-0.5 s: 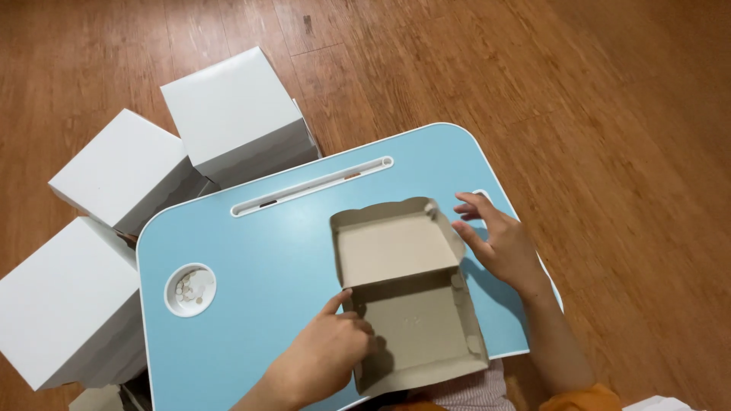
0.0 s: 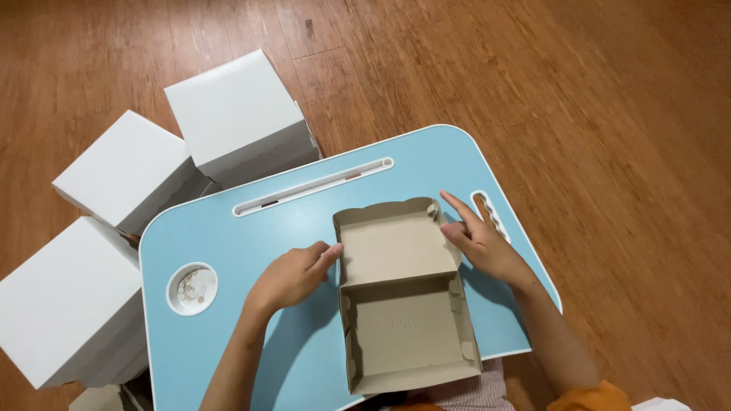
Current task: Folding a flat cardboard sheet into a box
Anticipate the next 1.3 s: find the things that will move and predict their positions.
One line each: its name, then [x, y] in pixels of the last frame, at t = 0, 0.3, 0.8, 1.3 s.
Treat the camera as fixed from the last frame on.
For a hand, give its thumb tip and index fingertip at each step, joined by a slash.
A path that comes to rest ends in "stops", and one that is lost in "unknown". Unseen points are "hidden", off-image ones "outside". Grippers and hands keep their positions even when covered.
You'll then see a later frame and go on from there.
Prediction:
white cardboard box with brown interior: [404, 293] [402, 278] [393, 338] [377, 336]
left hand: [335, 247]/[326, 268] [337, 234]/[341, 212] [302, 340]/[296, 296] [319, 410]/[335, 410]
right hand: [446, 224]/[440, 187] [466, 220]/[458, 186] [459, 283]/[453, 244] [450, 326]/[437, 331]

